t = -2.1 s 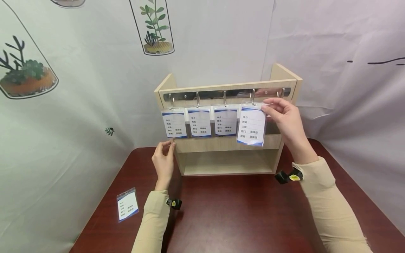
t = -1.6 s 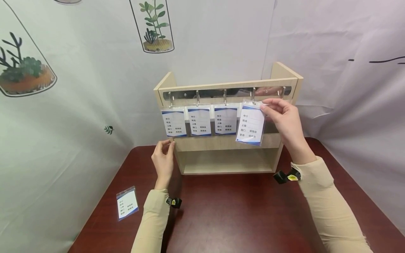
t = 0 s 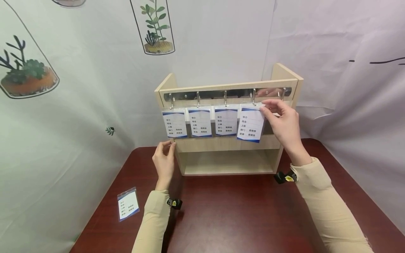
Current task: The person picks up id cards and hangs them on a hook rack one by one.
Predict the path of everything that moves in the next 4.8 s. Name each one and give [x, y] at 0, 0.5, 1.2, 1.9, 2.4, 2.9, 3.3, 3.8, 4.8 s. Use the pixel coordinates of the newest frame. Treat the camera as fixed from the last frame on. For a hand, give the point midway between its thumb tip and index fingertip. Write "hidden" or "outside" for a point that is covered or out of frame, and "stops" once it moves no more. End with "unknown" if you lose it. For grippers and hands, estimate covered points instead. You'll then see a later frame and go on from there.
left hand: [169, 143] [169, 143] [169, 143] [169, 143] [169, 143] [169, 143] [169, 143] [169, 143] [140, 157]
right hand: [261, 104] [261, 102] [267, 104] [295, 112] [300, 122] [289, 133] [284, 138] stops

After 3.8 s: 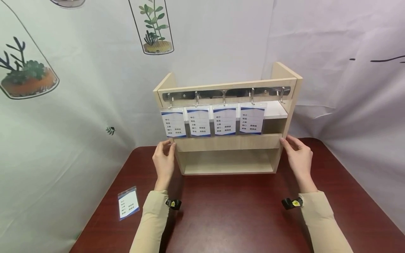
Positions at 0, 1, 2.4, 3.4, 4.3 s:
left hand: [168, 143] [139, 156] [113, 192] [117, 198] [115, 196]

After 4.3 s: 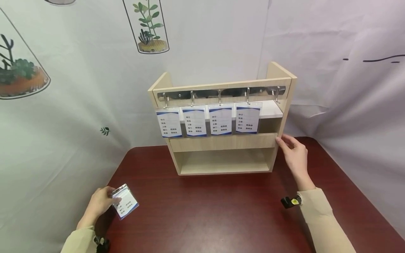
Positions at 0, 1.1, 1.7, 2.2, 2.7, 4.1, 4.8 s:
blue and white ID card: [125, 202] [143, 181] [162, 174] [182, 173] [202, 173] [248, 153] [260, 132]
left hand: [110, 197] [130, 175] [150, 168] [173, 166] [195, 165] [243, 143] [254, 118]

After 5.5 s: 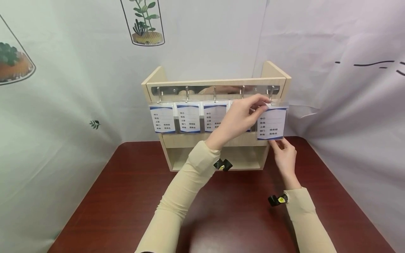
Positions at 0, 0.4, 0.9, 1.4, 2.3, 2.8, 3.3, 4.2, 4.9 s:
left hand: [268, 104] [271, 101] [270, 99] [271, 99] [269, 100] [269, 102] [268, 103] [265, 104] [259, 107]

